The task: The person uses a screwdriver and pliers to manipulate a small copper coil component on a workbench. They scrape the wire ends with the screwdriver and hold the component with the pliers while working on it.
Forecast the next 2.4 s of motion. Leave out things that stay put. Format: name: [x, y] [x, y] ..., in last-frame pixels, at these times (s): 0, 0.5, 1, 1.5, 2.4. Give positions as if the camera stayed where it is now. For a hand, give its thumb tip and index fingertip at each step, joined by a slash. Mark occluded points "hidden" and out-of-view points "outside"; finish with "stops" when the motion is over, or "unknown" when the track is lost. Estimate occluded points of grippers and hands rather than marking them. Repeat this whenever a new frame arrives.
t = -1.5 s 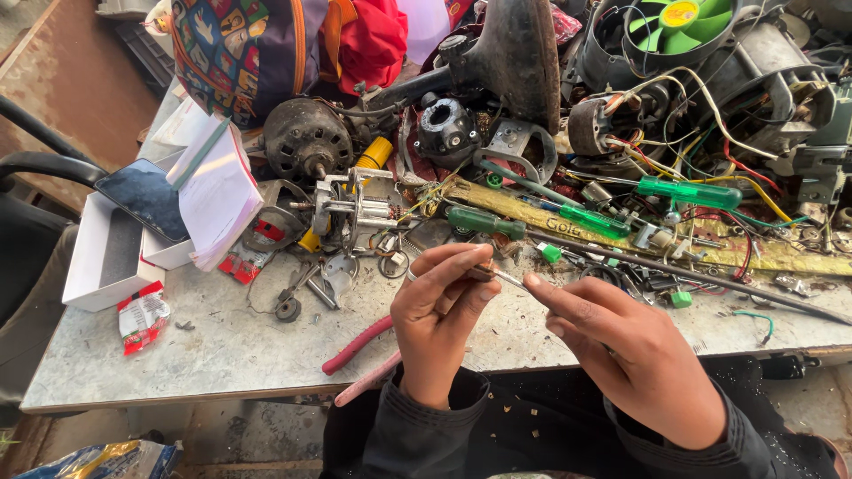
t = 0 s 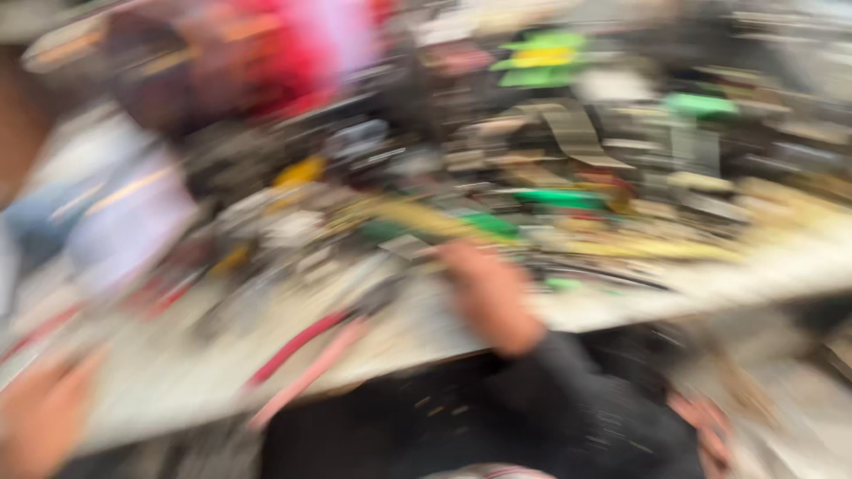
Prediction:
small copper coil component: hidden hidden [404, 401] [411, 354] [384, 294]
small screwdriver: hidden [443, 261] [451, 250] [423, 261] [419, 318]
right hand: [452, 275]/[438, 254] [457, 293]/[451, 264] [461, 280]/[462, 254] [450, 304]/[438, 270] [460, 357]/[436, 311]

